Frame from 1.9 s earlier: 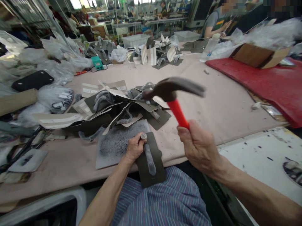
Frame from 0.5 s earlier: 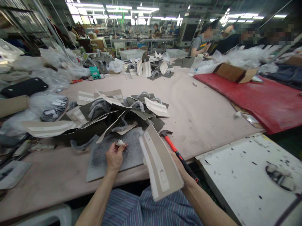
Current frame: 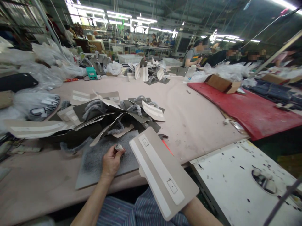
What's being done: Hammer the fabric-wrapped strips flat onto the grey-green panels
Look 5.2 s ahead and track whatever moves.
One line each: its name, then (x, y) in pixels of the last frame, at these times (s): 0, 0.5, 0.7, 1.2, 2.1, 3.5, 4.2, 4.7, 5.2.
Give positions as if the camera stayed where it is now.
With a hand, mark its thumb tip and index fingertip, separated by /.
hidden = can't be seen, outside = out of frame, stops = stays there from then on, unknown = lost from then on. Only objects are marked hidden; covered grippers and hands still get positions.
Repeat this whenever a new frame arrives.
red-handled claw hammer: (168, 148) (168, 148) (168, 148) (168, 148) (168, 148) (167, 144) (162, 155) (167, 145) (171, 152)
small metal punch: (118, 148) (117, 147) (116, 148) (117, 147) (132, 146) (136, 150) stops
grey-green panel with wrapped strip: (163, 171) (166, 173) (136, 168) (141, 181) (140, 171) (141, 175) stops
left hand: (123, 149)/(122, 147) (122, 149)/(120, 147) (121, 148)/(119, 147) (120, 148)/(119, 147) (136, 148)/(135, 146) (138, 152)/(139, 150) (137, 153)/(139, 153) (137, 153)/(139, 151) (138, 153)/(139, 151)
right hand: (144, 157)/(145, 153) (153, 154)/(149, 151) (149, 155)/(139, 154) (138, 182)/(136, 182) (150, 175)/(145, 162) (166, 148)/(167, 154) (161, 157)/(165, 162) (166, 151)/(169, 157) (145, 167)/(146, 152)

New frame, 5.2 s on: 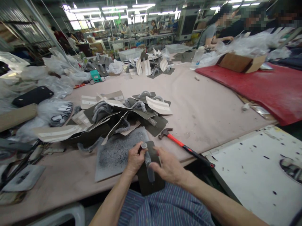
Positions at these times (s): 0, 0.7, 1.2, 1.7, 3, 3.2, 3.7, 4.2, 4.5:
red-handled claw hammer: (178, 143) (178, 143) (178, 143) (178, 143) (178, 143) (178, 143) (178, 143) (169, 136) (174, 139)
small metal punch: (143, 146) (127, 147) (130, 148) hidden (127, 146) (123, 147) (137, 140) (140, 140) (141, 140)
grey-green panel with wrapped strip: (151, 169) (167, 165) hidden hidden hidden hidden hidden hidden hidden
grey-green panel with wrapped strip: (159, 105) (159, 105) (159, 105) (159, 105) (153, 155) (152, 166) stops
left hand: (146, 149)/(146, 146) (131, 147)/(129, 146) (133, 149)/(132, 146) unknown
right hand: (153, 161)/(153, 147) (164, 146)/(160, 145) unknown

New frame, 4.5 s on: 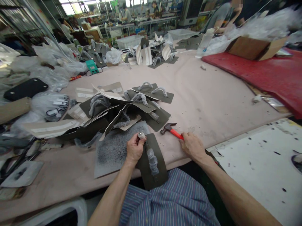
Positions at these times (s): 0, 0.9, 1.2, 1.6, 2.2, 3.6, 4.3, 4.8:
red-handled claw hammer: (179, 135) (176, 107) (161, 130) (170, 128) (178, 137) stops
small metal punch: (141, 136) (144, 138) (144, 138) (144, 138) (143, 139) (126, 139) (135, 138) (138, 138)
grey-green panel with wrapped strip: (152, 161) (152, 162) (152, 162) (152, 161) (152, 154) (153, 164) (149, 163) (150, 162)
left hand: (145, 138)/(144, 136) (146, 141)/(147, 139) (146, 142)/(147, 140) (146, 141)/(147, 139) (147, 141)/(146, 139) (131, 141)/(129, 138) (140, 140)/(139, 139) (141, 141)/(141, 138)
right hand: (180, 140)/(182, 139) (171, 126)/(171, 130) (165, 137)/(167, 141) (172, 134)/(174, 138) (146, 162)/(147, 152) (151, 166)/(156, 170) (156, 158)/(158, 156) (183, 143)/(185, 143)

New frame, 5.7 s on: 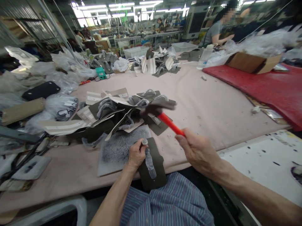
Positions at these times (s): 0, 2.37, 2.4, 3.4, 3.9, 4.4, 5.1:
red-handled claw hammer: (172, 124) (175, 141) (175, 141) (175, 141) (175, 141) (177, 139) (174, 135)
small metal punch: (144, 143) hidden hidden (130, 142) (134, 137) (141, 138) (143, 141)
grey-green panel with wrapped strip: (143, 104) (143, 104) (143, 104) (171, 133) (150, 165) stops
right hand: (177, 140)/(180, 146) (97, 157)/(94, 149) (116, 141)/(113, 135) (171, 123)/(173, 117) (150, 162)/(150, 150) (177, 145)/(179, 140) (175, 141)/(176, 147)

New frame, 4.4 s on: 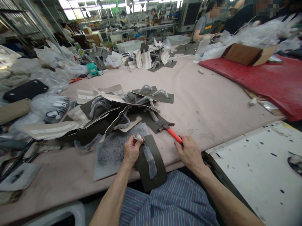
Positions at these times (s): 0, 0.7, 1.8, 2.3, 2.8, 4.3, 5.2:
red-handled claw hammer: (176, 137) (173, 133) (165, 135) (181, 137) (181, 137) (177, 133) (166, 127)
grey-green panel with wrapped strip: (151, 163) (150, 165) (151, 164) (152, 162) (150, 169) (147, 162) (148, 164)
right hand: (176, 143)/(178, 137) (175, 139)/(175, 145) (171, 142)/(175, 147) (159, 152)/(158, 139) (157, 162)/(146, 158) (174, 142)/(178, 137) (168, 139)/(172, 145)

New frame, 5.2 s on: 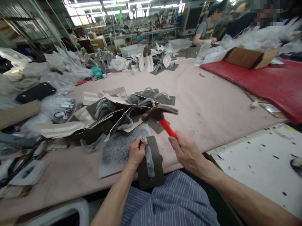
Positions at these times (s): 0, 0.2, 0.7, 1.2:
red-handled claw hammer: (168, 127) (159, 136) (170, 122) (175, 135)
right hand: (169, 139)/(173, 145) (165, 140)/(171, 145) (171, 136)/(173, 142) (179, 138)/(181, 142)

